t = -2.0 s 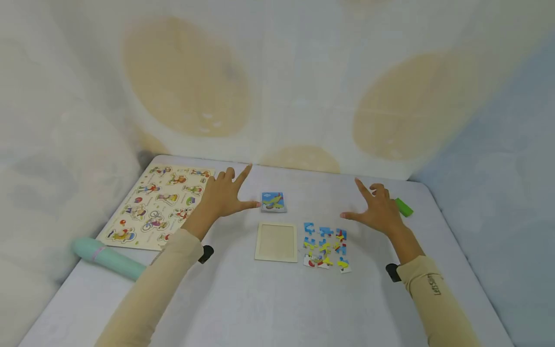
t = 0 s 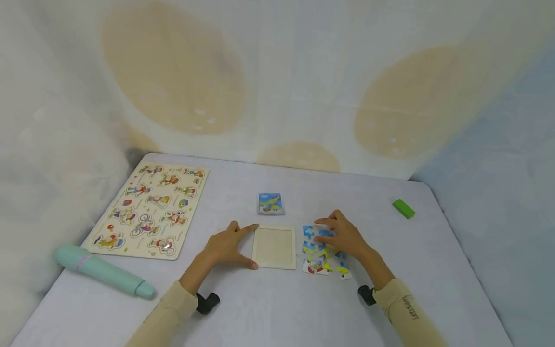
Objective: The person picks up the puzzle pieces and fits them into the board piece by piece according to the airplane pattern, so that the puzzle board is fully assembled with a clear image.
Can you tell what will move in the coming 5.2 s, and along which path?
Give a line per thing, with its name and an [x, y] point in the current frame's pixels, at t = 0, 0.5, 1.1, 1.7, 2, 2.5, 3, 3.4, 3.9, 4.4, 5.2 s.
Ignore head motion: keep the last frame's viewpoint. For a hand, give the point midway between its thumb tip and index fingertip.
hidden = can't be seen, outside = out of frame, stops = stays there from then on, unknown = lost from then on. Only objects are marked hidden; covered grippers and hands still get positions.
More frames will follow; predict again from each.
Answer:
blue corner puzzle piece with cloud: [309, 230] [308, 231] [308, 230] [298, 234] [292, 236] [277, 240] [264, 239] [263, 238] [264, 236] stops
right hand: [316, 231] [309, 233] [308, 233] [298, 237] [292, 239] [277, 243] [265, 241] [266, 245] [265, 256] [265, 251] [267, 251]

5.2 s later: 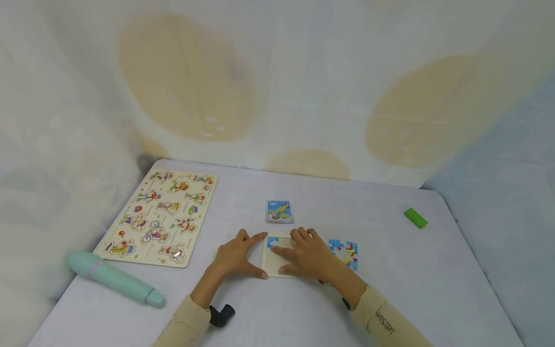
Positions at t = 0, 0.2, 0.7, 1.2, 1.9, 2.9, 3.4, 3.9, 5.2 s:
blue sky edge puzzle piece: [336, 245] [336, 245] [336, 245] [336, 245] [336, 244] [336, 244] [330, 240] [313, 240] [284, 243]
right hand: [277, 260] [278, 258] [279, 253] [319, 245] [335, 246] [336, 245] [329, 243] [312, 241] [287, 245]

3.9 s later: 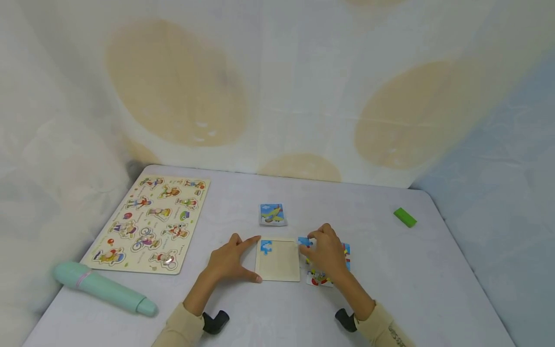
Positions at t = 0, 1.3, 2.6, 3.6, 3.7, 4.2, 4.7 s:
blue sky edge puzzle piece: [306, 242] [277, 246] stops
right hand: [305, 244] [280, 248] [273, 256] [305, 252] [309, 251] [333, 250] [347, 249]

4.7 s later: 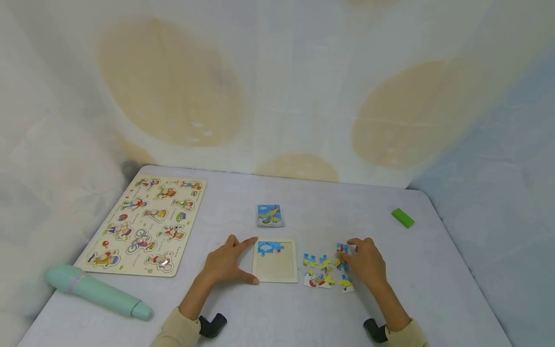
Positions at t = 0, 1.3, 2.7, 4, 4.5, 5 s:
blue and red corner puzzle piece: [343, 250] [343, 248] [307, 246] [288, 247] stops
right hand: [345, 250] [345, 249] [307, 248] [289, 248] [289, 256] [284, 260]

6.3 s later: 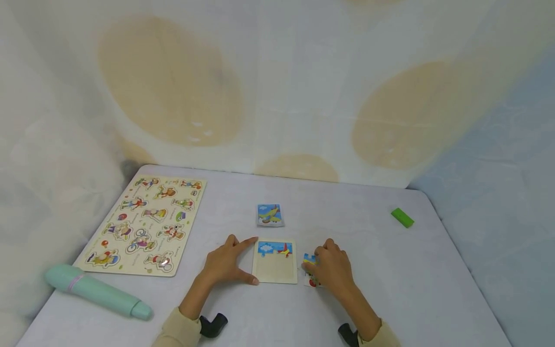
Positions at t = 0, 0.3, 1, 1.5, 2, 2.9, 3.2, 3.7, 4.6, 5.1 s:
blue and yellow edge puzzle piece: [310, 259] [309, 259] [309, 259] [307, 255] [293, 257] [268, 257] [265, 258] stops
right hand: [311, 262] [312, 265] [312, 264] [309, 258] [297, 258] [271, 258] [268, 260] [266, 261] [261, 269] [262, 268]

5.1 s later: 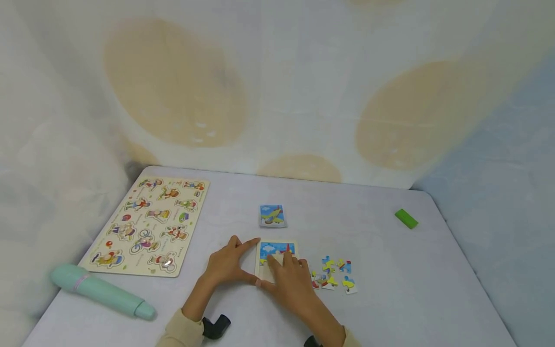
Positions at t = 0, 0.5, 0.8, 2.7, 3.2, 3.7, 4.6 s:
yellow airplane body puzzle piece: [330, 264] hidden hidden [329, 263] [329, 261] [317, 258] [283, 257]
right hand: [264, 269] [292, 263] [309, 263] [330, 268] [331, 266] [318, 263] [285, 262]

